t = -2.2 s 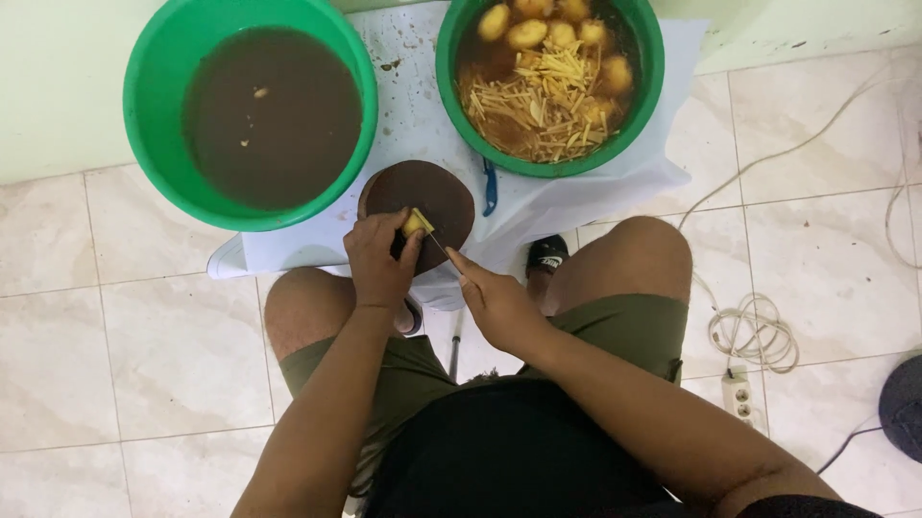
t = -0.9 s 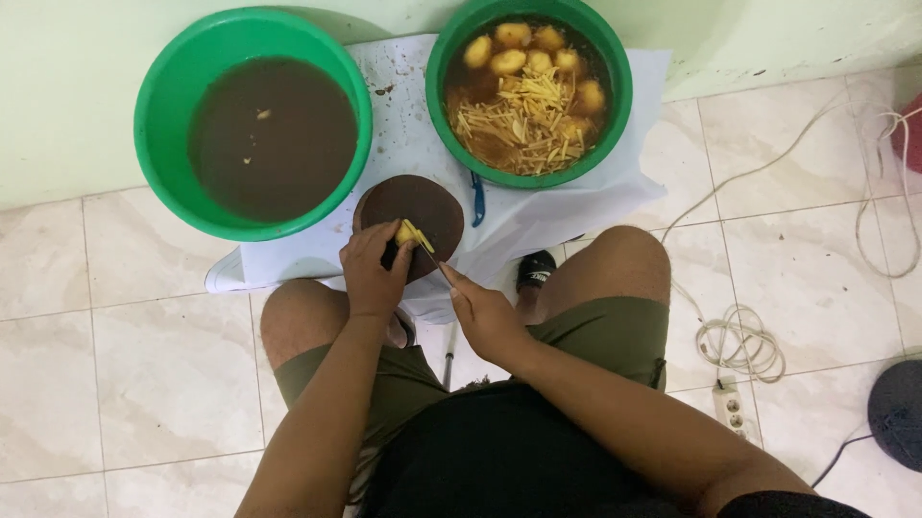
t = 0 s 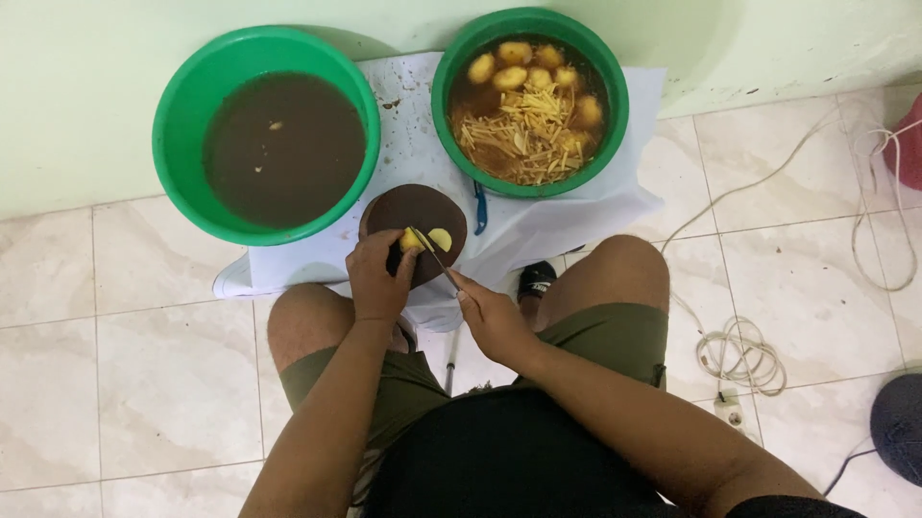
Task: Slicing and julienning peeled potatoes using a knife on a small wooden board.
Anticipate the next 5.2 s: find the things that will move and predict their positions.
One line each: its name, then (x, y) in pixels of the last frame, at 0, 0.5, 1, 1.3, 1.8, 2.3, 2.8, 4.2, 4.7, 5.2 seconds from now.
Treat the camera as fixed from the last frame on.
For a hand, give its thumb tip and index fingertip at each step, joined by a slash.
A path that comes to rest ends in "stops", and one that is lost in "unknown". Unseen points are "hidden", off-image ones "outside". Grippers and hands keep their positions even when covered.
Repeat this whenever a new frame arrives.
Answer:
right hand: (463, 291)/(447, 268) (461, 295)/(444, 272) (453, 286)/(441, 264) (462, 290)/(448, 269) (460, 295)/(444, 271) (452, 293)/(438, 269) (457, 289)/(443, 266) (441, 287)/(432, 265) (462, 278)/(444, 262) (461, 280)/(445, 252)

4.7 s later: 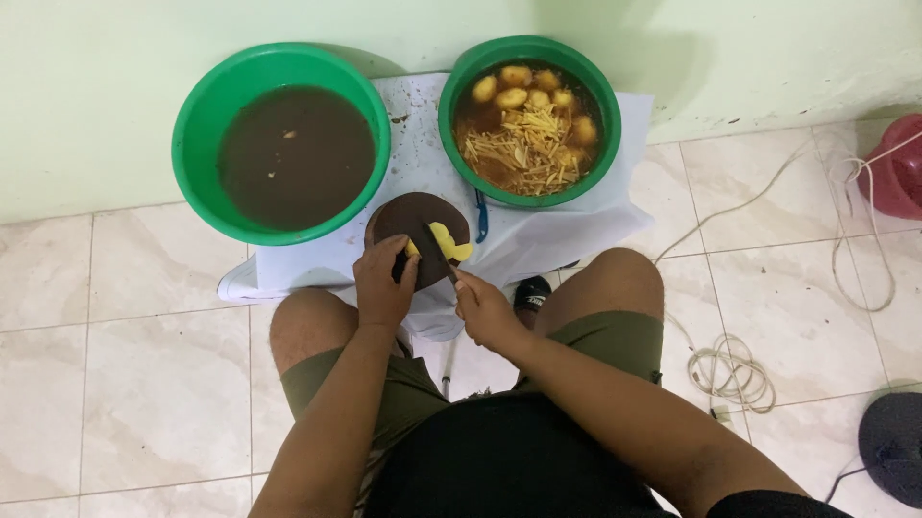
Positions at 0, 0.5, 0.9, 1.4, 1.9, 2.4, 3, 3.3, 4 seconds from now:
left hand: (416, 254)/(408, 238) (416, 255)/(408, 237) (416, 254)/(407, 239) (416, 257)/(407, 245) (418, 256)/(410, 244) (416, 253)/(402, 231) (446, 260)/(423, 218) (416, 258)/(403, 230) (415, 254)/(407, 240)
right hand: (465, 284)/(447, 269) (464, 285)/(449, 259) (457, 301)/(442, 275) (450, 296)/(437, 273) (463, 300)/(447, 283) (465, 285)/(456, 262) (478, 292)/(464, 275) (478, 283)/(463, 271) (460, 303)/(440, 275)

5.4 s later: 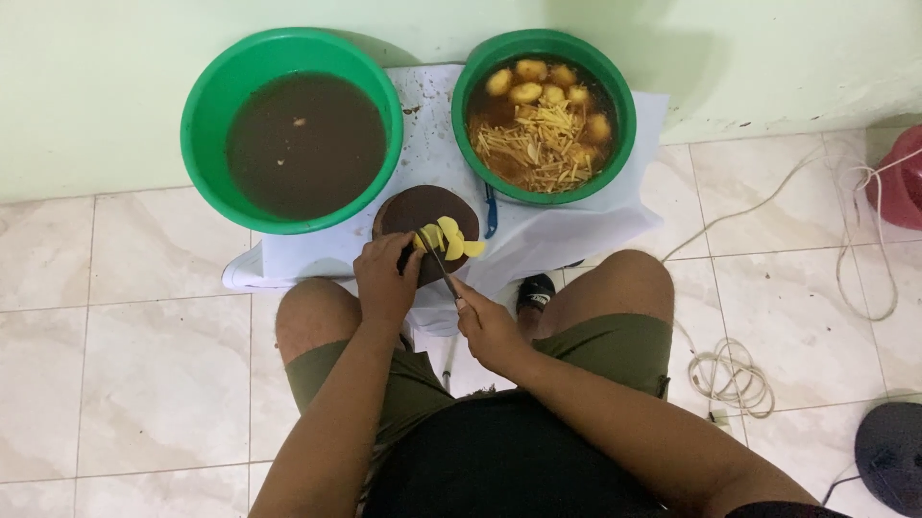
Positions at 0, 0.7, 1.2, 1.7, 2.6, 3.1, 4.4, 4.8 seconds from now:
left hand: (419, 249)/(412, 235) (419, 248)/(414, 236) (416, 251)/(413, 232) (416, 250)/(413, 233) (415, 249)/(411, 233) (414, 248)/(410, 236) (412, 254)/(404, 248) (397, 255)/(394, 253)
right hand: (466, 300)/(449, 276) (459, 301)/(443, 279) (460, 297)/(443, 276) (463, 301)/(447, 282) (460, 300)/(443, 275) (453, 300)/(440, 280) (475, 303)/(458, 293) (478, 294)/(464, 281)

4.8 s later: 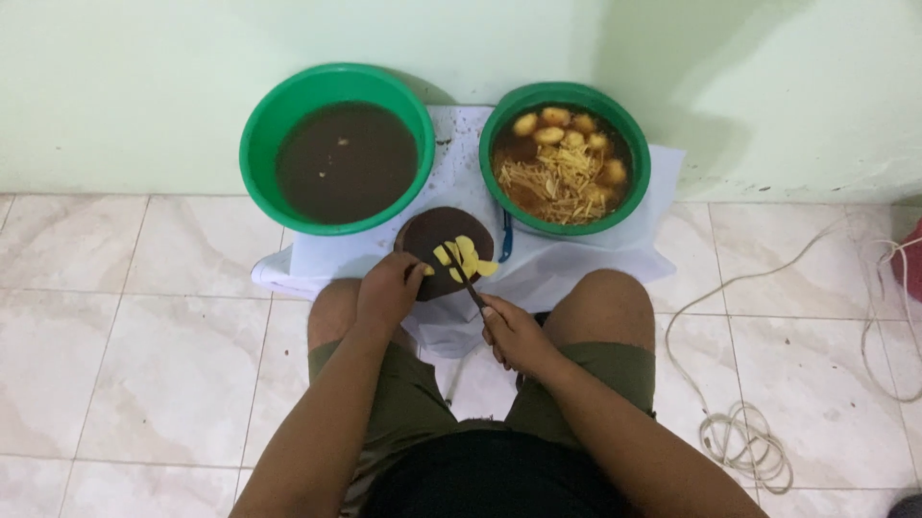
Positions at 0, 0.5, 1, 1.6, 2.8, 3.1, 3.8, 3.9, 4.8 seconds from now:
kitchen knife: (467, 282) (455, 285) (445, 280) stops
right hand: (491, 309)/(479, 297) (479, 316)/(466, 297) (472, 319)/(455, 288) stops

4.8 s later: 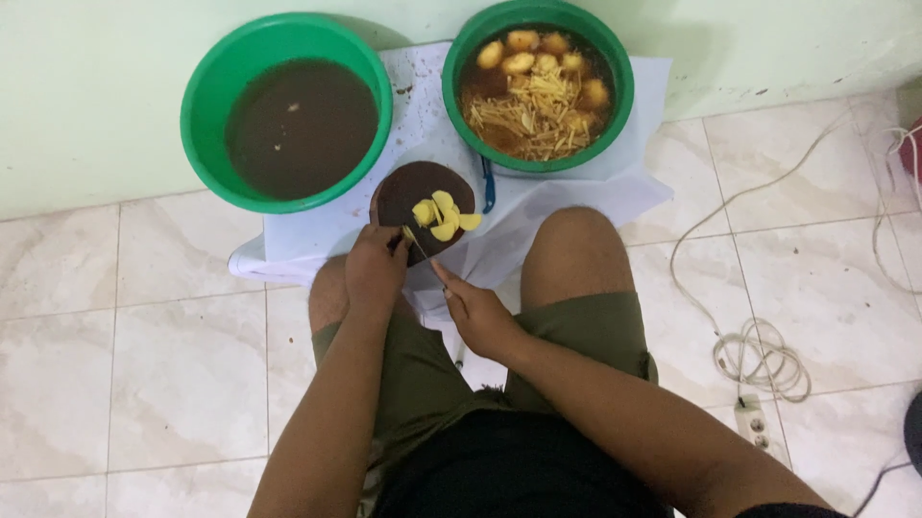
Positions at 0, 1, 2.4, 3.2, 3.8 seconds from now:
peeled potato piece: (406, 233) (404, 233) (398, 225) (394, 220) (391, 217)
left hand: (402, 243)/(396, 236) (401, 241)/(395, 233) (395, 233)/(390, 228) (421, 215)/(414, 198) (383, 217)/(374, 217)
right hand: (450, 288)/(433, 260) (450, 292)/(433, 261) (445, 281)/(430, 251) (449, 297)/(437, 271) (458, 271)/(448, 255)

